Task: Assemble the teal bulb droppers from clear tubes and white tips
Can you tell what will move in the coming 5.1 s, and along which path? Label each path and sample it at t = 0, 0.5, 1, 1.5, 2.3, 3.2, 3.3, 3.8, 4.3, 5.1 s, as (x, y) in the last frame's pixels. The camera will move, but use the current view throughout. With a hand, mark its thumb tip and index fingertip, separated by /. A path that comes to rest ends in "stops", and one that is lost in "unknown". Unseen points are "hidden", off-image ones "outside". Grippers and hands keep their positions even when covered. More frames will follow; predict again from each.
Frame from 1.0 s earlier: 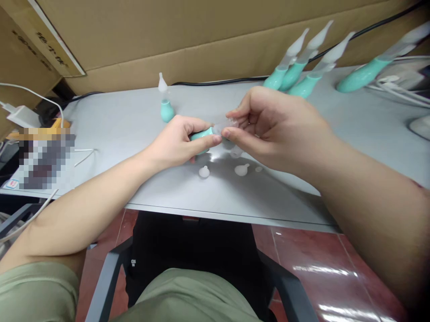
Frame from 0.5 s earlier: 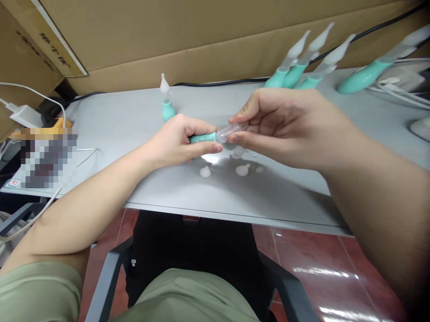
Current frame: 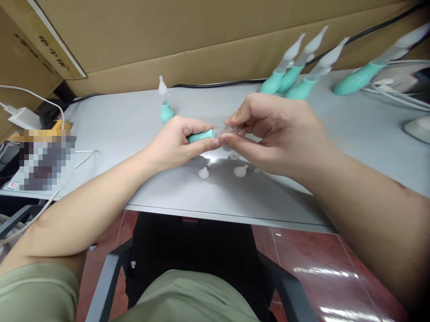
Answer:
teal bulb: (200, 137) (196, 131) (197, 141) (200, 149) (198, 142) (206, 118) (205, 113) (202, 110) stops
clear tube: (223, 131) (215, 121) (209, 121) (215, 128) (214, 135) (207, 99) (207, 94) (200, 94) stops
white tip: (204, 173) (204, 173) (206, 168) (226, 120) (225, 132) (210, 85) (210, 80) (202, 80) stops
left hand: (243, 148)/(200, 152) (230, 138)/(219, 129) (214, 131)/(210, 128) (230, 135)/(215, 138) (224, 139)/(205, 152) (199, 102)/(204, 97) (197, 100)/(201, 93) (204, 107)/(213, 41) (230, 171)/(249, 174) (227, 165)/(226, 173)
right hand: (207, 141)/(240, 134) (208, 129)/(224, 117) (208, 164)/(213, 175) (217, 111)/(231, 118) (214, 134)/(222, 133) (238, 91)/(248, 97) (237, 91)/(250, 96) (253, 81)/(291, 80) (261, 152)/(263, 158) (264, 161)/(262, 167)

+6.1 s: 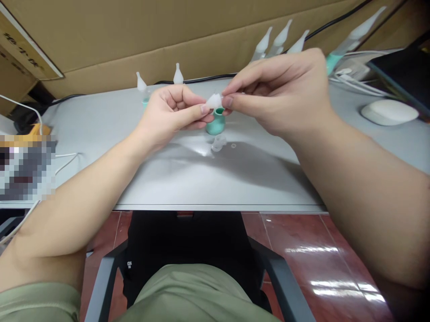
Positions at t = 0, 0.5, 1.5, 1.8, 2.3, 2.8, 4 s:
clear tube: (218, 143) (218, 143) (218, 143) (218, 143) (218, 143) (219, 142) (215, 129)
white tip: (214, 102) (213, 105) (215, 113) (215, 115) (210, 151) (209, 158) (209, 158)
small clear cap: (233, 145) (233, 145) (233, 145) (233, 145) (233, 145) hidden (220, 125)
left hand: (207, 102)/(198, 110) (206, 103)/(202, 108) (210, 113)/(208, 116) (211, 114)/(206, 117) (199, 150)/(210, 151) (204, 150)/(215, 151) (224, 130)/(210, 132)
right hand: (211, 106)/(224, 98) (207, 114)/(222, 96) (205, 119)/(217, 108) (205, 120)/(220, 109) (230, 139)/(240, 140) unknown

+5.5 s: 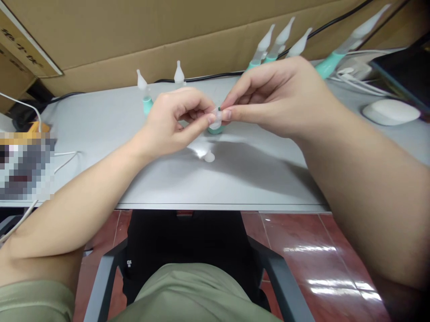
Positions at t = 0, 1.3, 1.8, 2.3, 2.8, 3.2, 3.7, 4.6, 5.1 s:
teal bulb: (215, 128) (215, 128) (215, 128) (216, 124) (207, 123) (205, 118) (204, 119) (201, 119) (191, 108)
clear tube: (216, 120) (211, 103) (237, 78) (228, 91) (226, 92) (223, 96) (220, 101) (216, 110) (205, 98)
left hand: (222, 116)/(210, 121) (214, 104)/(205, 114) (212, 119)/(210, 82) (219, 116)/(210, 123) (211, 111)/(212, 124) (207, 104)/(205, 121) (211, 108)/(201, 124) (209, 116)/(194, 127) (205, 103)/(202, 106)
right hand: (208, 120)/(223, 113) (208, 112)/(200, 108) (223, 89)/(227, 66) (210, 97)/(229, 80) (211, 96)/(232, 81) (208, 103)/(234, 87) (206, 108)/(232, 92) (206, 119)/(229, 107) (199, 107)/(232, 89)

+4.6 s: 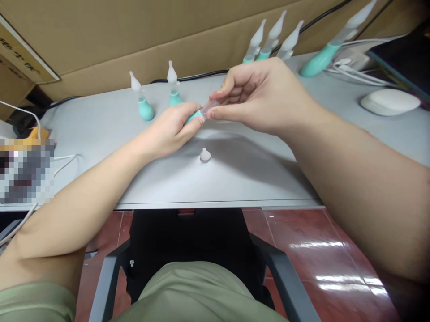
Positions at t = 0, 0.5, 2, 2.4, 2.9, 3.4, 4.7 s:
teal bulb: (194, 118) (184, 108) (185, 117) (186, 118) (187, 119) (189, 112) (213, 92)
clear tube: (210, 108) (199, 97) (203, 108) (200, 110) (199, 111) (207, 100) (218, 76)
white tip: (205, 156) (205, 156) (213, 99) (210, 106) (208, 109) (218, 85) (220, 61)
left hand: (204, 115)/(190, 126) (199, 102)/(196, 105) (205, 112)/(202, 118) (196, 118)/(200, 122) (191, 118)/(197, 122) (203, 104)/(210, 105) (156, 98)/(138, 72)
right hand: (201, 117)/(222, 104) (192, 106)/(223, 87) (202, 101)/(217, 98) (206, 109)/(217, 106) (209, 111)/(215, 110) (193, 122)/(210, 92) (218, 120)/(229, 98)

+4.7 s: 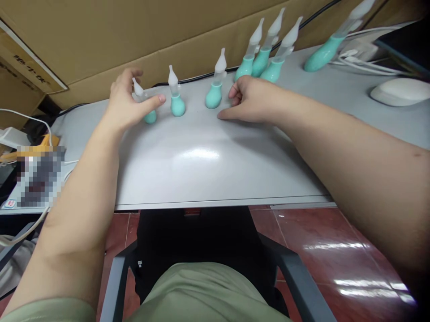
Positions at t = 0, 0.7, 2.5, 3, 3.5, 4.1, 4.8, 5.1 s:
teal bulb: (150, 115) (149, 114) hidden hidden hidden (168, 126) (165, 133) (165, 133)
clear tube: (142, 98) (143, 98) (189, 120) (189, 121) (207, 104) (191, 130) (167, 102) (166, 113)
white tip: (138, 88) (139, 87) (204, 108) (202, 108) (225, 83) (203, 115) (183, 94) (186, 113)
left hand: (158, 102)/(141, 77) (155, 105)/(150, 108) unknown
right hand: (221, 120)/(231, 98) (213, 128)/(230, 118) (189, 120)/(189, 117) (188, 119)/(189, 118) (196, 91)/(205, 101) (184, 132)/(191, 126) (160, 102)/(183, 100) (170, 123)/(187, 111)

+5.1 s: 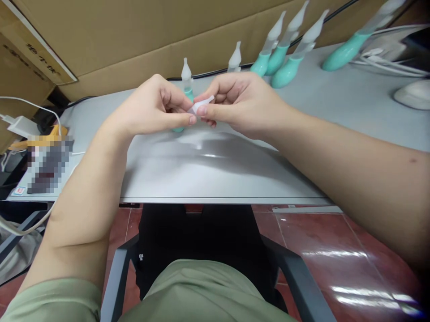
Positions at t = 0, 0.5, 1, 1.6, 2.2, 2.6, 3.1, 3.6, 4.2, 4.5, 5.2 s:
clear tube: (186, 103) (182, 120) (174, 130) (180, 124) (183, 127) (182, 129) (182, 129) (182, 127) (176, 136) (173, 140) (174, 145)
white tip: (202, 106) (209, 97) (181, 159) stops
small clear cap: hidden hidden hidden hidden hidden hidden (188, 126) (187, 124) (193, 123) (192, 142) (193, 142)
right hand: (182, 116)/(200, 105) (193, 112)/(208, 105) (181, 163)/(181, 164) (168, 129)/(190, 125) (176, 127)/(191, 127) (177, 130)/(192, 130) (179, 131)/(196, 130) (177, 135)/(191, 125) (183, 134)/(197, 129) (194, 140)/(195, 141) (209, 137)/(198, 139)

